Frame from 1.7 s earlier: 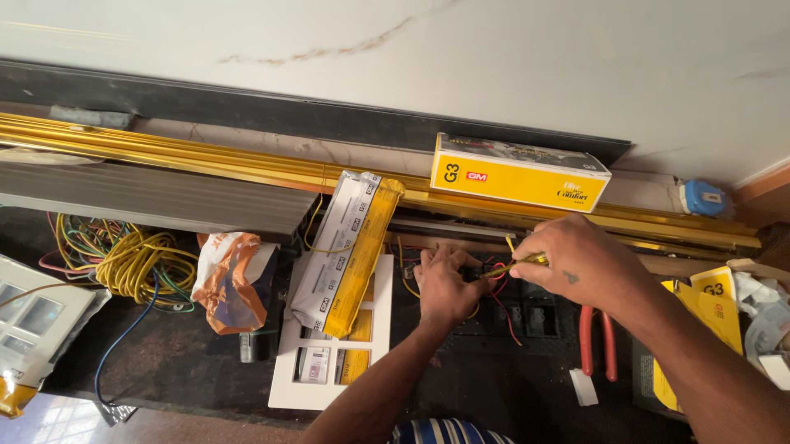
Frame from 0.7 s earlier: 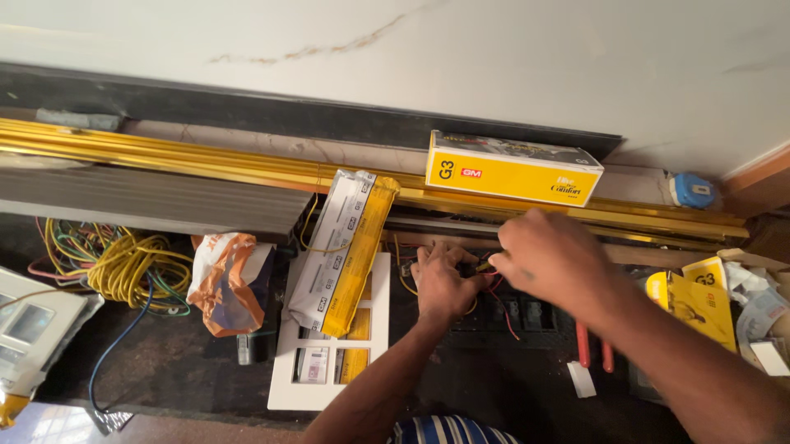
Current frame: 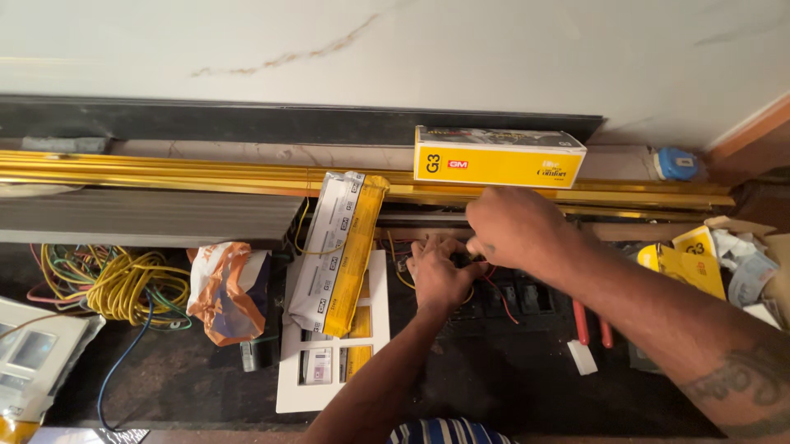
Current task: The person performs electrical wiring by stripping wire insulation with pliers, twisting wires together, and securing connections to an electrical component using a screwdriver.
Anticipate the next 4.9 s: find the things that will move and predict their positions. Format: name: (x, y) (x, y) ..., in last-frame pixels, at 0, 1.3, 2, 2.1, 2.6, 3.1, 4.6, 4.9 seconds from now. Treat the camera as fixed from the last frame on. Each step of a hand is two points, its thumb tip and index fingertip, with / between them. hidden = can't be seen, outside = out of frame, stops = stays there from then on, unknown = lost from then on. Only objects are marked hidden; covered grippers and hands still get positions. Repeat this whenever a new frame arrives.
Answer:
left hand: (484, 269)/(464, 255) (476, 271)/(465, 257) (478, 269)/(465, 255) (474, 262)/(463, 257) (465, 268)/(459, 255) (471, 275)/(464, 254) stops
right hand: (480, 251)/(491, 231) (471, 247)/(472, 241) (475, 251)/(479, 242) (476, 255)/(482, 244) (470, 249)/(473, 238) (480, 255)/(486, 248) (479, 260)/(486, 249) (494, 262)/(498, 255)

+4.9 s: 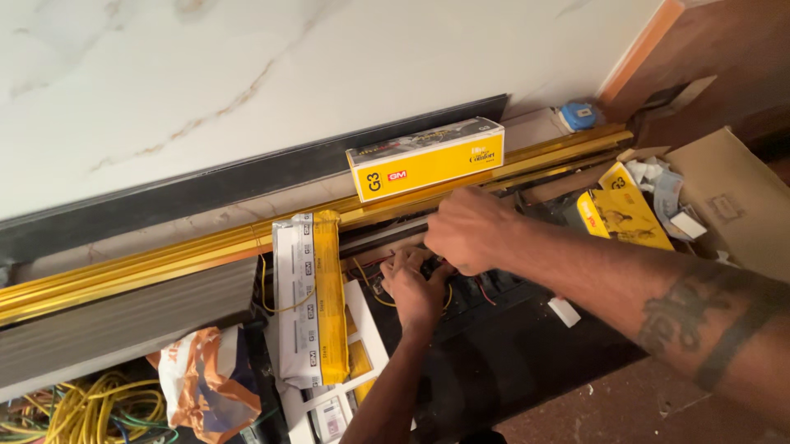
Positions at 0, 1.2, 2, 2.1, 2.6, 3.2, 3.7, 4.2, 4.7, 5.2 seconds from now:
black modular switchboard with wires: (469, 286) (473, 266) (461, 268) stops
left hand: (450, 269)/(433, 257) (473, 275)/(481, 262) (469, 259)/(475, 255) (461, 256)/(467, 255) (451, 252)/(460, 254) (458, 254)/(464, 255) (460, 252)/(464, 253) (463, 249)/(467, 252) (466, 247)/(472, 249) (464, 248)/(471, 256)
right hand: (463, 255)/(465, 248) (507, 321)/(505, 299) (483, 254)/(479, 252) (477, 249)/(472, 247) (470, 241)/(465, 244) (487, 246)/(476, 224) (517, 207)/(511, 212) (487, 249)/(485, 244) (489, 238)/(481, 244) (486, 253)/(482, 228)

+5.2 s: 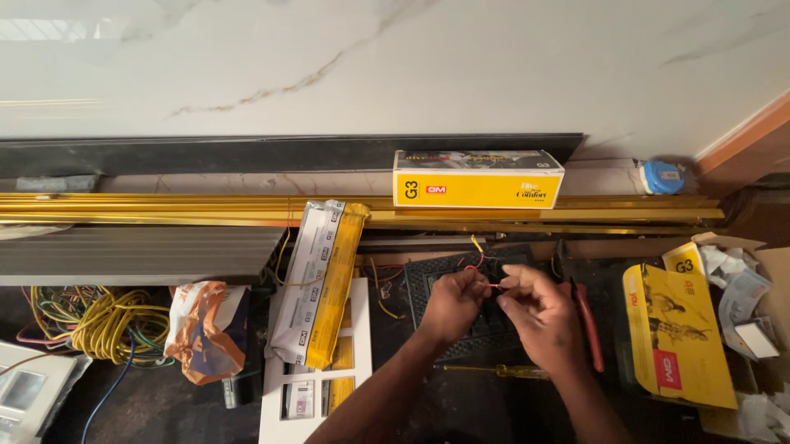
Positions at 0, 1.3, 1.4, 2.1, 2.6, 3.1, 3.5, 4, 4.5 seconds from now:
red-handled pliers: (578, 301) (578, 301) (578, 301) (588, 304) (539, 328) (535, 328) (534, 323) (525, 324) (546, 312)
left hand: (481, 284)/(486, 294) (482, 283)/(486, 290) (484, 281)/(490, 292) (506, 287)/(504, 287) (501, 276)/(502, 280) (503, 281)/(495, 288) (506, 282)/(498, 289) (508, 300)/(482, 291) (496, 286)/(488, 271)
right hand: (500, 298)/(505, 271) (534, 278)/(526, 280) (581, 274)/(571, 278) (592, 298)/(569, 305) (531, 356)/(520, 334) (526, 354)/(518, 357) (518, 350)/(517, 354) (504, 349)/(504, 356) (528, 330)/(520, 326)

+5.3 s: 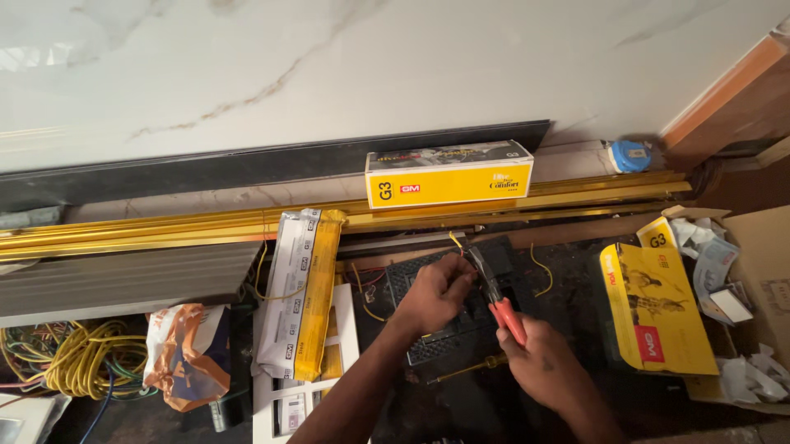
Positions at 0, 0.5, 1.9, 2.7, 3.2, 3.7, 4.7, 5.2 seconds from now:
red-handled pliers: (501, 308) (501, 307) (500, 316) (512, 305) (511, 308) (516, 311) (551, 288) (552, 288)
short red wire piece: (373, 279) (373, 279) (373, 279) hidden hidden (370, 252) (398, 274) (430, 290)
left hand: (468, 279)/(467, 277) (491, 297)/(462, 290) (469, 274)/(464, 276) (401, 241)/(402, 243) (383, 283)/(369, 279) (364, 247)/(374, 256) (371, 272)/(380, 265) (401, 275)/(415, 274)
right hand: (500, 332)/(499, 317) (501, 329)/(506, 324) (486, 327)/(484, 335) (500, 308)/(487, 309) (498, 310)/(486, 312) (503, 314)/(493, 314) (534, 306)/(562, 325) (538, 312)/(579, 290)

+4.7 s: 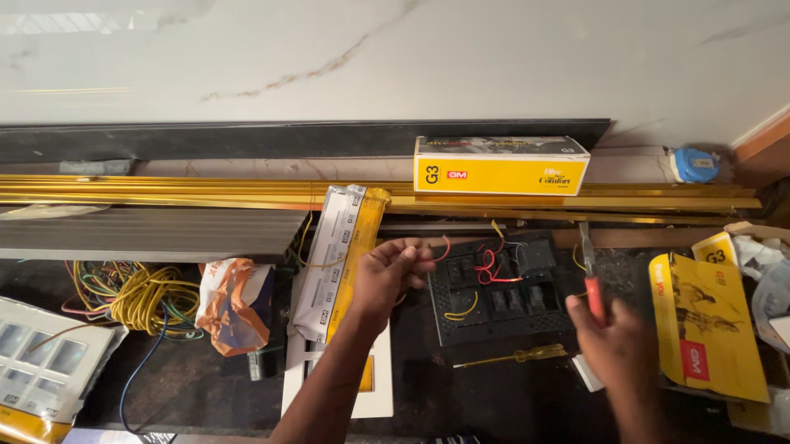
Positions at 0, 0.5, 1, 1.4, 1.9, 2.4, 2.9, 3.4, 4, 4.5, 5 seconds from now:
short red wire piece: (438, 253) (470, 272) (490, 295) (464, 253) (495, 274) (522, 275) (512, 281) (516, 275) (514, 293) (513, 289) (513, 285)
left hand: (412, 249)/(421, 244) (442, 255)/(455, 255) (476, 264)/(492, 265) (447, 231)/(453, 225) (468, 238)/(480, 236) (520, 279)/(520, 268) (505, 268)/(508, 269) (509, 277)/(513, 272) (497, 290)/(511, 287) (493, 285)/(508, 282) (493, 283)/(509, 282)
right hand: (572, 303)/(599, 326) (575, 310)/(623, 293) (498, 312)/(503, 293) (530, 309)/(531, 312) (511, 282)/(517, 260) (533, 278)/(534, 271) (516, 293)/(521, 282) (521, 283)/(525, 275) (526, 297)/(522, 307) (518, 301)/(526, 284) (525, 296)/(515, 299)

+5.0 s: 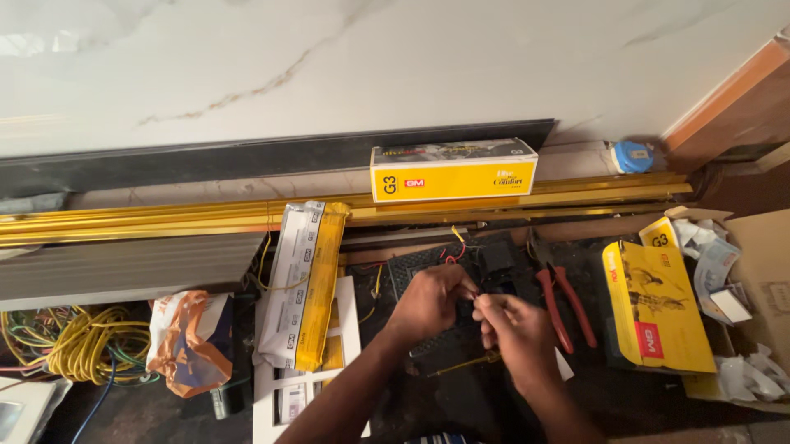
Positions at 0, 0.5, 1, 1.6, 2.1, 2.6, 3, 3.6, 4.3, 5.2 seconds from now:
short red wire piece: (472, 294) (471, 296) (468, 289) (474, 291) (475, 291) (473, 292) (474, 292) (471, 293) (454, 306) (450, 297)
left hand: (452, 293)/(467, 291) (453, 295)/(468, 292) (454, 288)/(467, 287) (450, 289)/(468, 287) (450, 288)/(469, 284) (455, 291)/(469, 289) (460, 287)/(469, 287) (454, 288)/(466, 290) (449, 315)/(454, 304) (452, 311)/(451, 307)
right hand: (484, 302)/(475, 307) (486, 297)/(478, 304) (474, 301)/(479, 290) (480, 304)/(489, 290) (482, 310)/(492, 283) (488, 295)/(482, 300) (482, 298)/(491, 288) (491, 304)/(496, 282) (467, 309)/(466, 306) (478, 310)/(476, 296)

